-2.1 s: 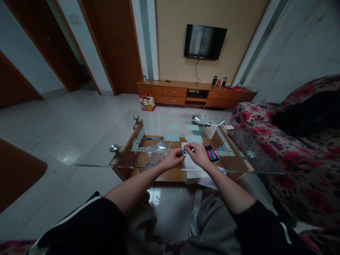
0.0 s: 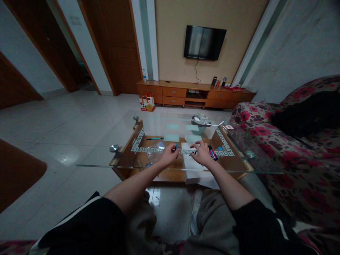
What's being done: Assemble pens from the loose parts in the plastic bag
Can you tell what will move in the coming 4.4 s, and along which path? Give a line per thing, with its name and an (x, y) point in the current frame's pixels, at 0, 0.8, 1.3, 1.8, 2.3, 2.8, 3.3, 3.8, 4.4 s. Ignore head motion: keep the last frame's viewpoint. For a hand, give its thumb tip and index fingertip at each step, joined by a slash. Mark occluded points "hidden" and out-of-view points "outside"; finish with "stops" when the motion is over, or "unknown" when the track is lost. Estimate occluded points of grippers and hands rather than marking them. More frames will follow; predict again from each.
thin white pen refill: hidden hidden hidden hidden hidden (193, 151) (190, 144) (190, 144) (187, 147)
right hand: (193, 153)/(192, 148) (190, 157)/(190, 158) (189, 155)/(189, 156) (188, 152)/(187, 152) (188, 152)/(187, 151) (190, 151)/(190, 151) (196, 140)/(195, 142) (196, 140)/(195, 142) (190, 145)/(189, 148)

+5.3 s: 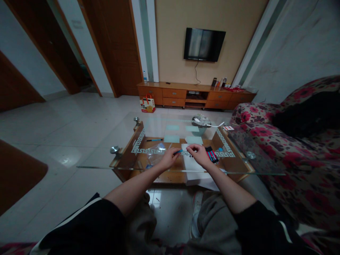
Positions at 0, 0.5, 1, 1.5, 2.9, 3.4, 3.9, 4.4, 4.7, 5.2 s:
small pen spring: hidden hidden hidden hidden (186, 152) (186, 142) (186, 141) (185, 142) (183, 147) (183, 149)
right hand: (188, 148)/(188, 151) (188, 148)/(187, 151) (186, 148)/(186, 150) (190, 146)/(188, 147) (187, 156)/(186, 154) (188, 144)/(189, 143) (188, 144)/(188, 143) (187, 144)/(187, 143) (185, 147)/(186, 143) (184, 149)/(185, 144)

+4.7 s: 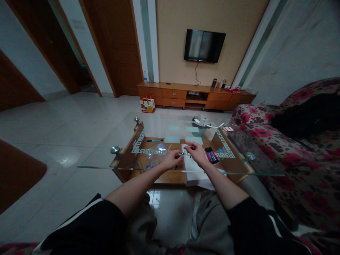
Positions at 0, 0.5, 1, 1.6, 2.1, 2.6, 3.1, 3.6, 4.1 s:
black pen sleeve: hidden hidden hidden (196, 154) (195, 154) (195, 154) (195, 149) (190, 146) (189, 147)
left hand: (185, 157)/(185, 157) (184, 158)/(183, 147) (185, 159)/(184, 149) (183, 157)/(183, 149) (184, 158)/(183, 150) (184, 158)/(183, 150) (184, 158)/(184, 150) (184, 160)/(185, 154) (185, 160)/(186, 155)
right hand: (186, 147)/(186, 144) (184, 149)/(186, 144) (183, 151)/(183, 145) (200, 144)/(199, 146) (199, 157)/(193, 151) (199, 155)/(194, 152) (197, 148)/(196, 146) (195, 143)/(192, 142) (194, 144)/(191, 142)

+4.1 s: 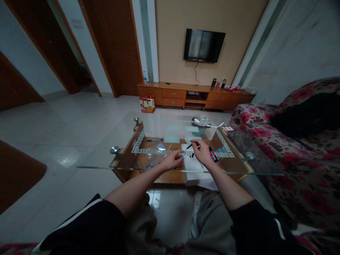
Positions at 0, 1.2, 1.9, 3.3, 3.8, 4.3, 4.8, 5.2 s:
black pen sleeve: (189, 147) (184, 152) (184, 154) (183, 154) (184, 154) (184, 153) (184, 153) (183, 151)
left hand: (185, 160)/(185, 155) (182, 156)/(183, 156) (183, 156)/(183, 157) (180, 157)/(182, 157) stops
right hand: (194, 143)/(191, 142) (187, 150)/(185, 148) (186, 150)/(183, 150) (188, 153)/(183, 148) (187, 150)/(183, 148) (186, 151)/(182, 149) (186, 152)/(182, 149) (186, 150)/(183, 145)

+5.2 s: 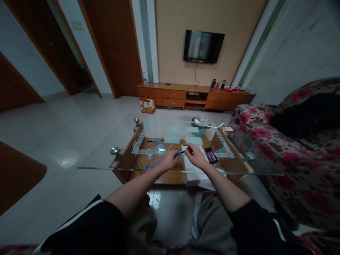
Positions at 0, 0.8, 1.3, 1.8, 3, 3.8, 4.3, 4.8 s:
black pen sleeve: hidden (193, 155) (192, 155) (192, 154) (186, 148) (184, 151) (182, 154) (182, 154)
right hand: (186, 151)/(184, 145) (196, 157)/(191, 150) (191, 158)/(190, 154) (194, 157)/(191, 153) (190, 147)/(189, 146) (187, 151)/(186, 148) (186, 153)/(184, 151) (186, 153)/(184, 150)

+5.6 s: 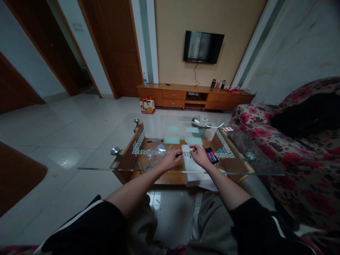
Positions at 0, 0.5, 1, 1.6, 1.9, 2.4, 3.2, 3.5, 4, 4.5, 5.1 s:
right hand: (192, 152)/(190, 148) (191, 156)/(188, 155) (191, 159)/(188, 157) (187, 153)/(186, 152) (185, 155)/(185, 153) (184, 156)/(183, 155) (184, 154)/(186, 161) stops

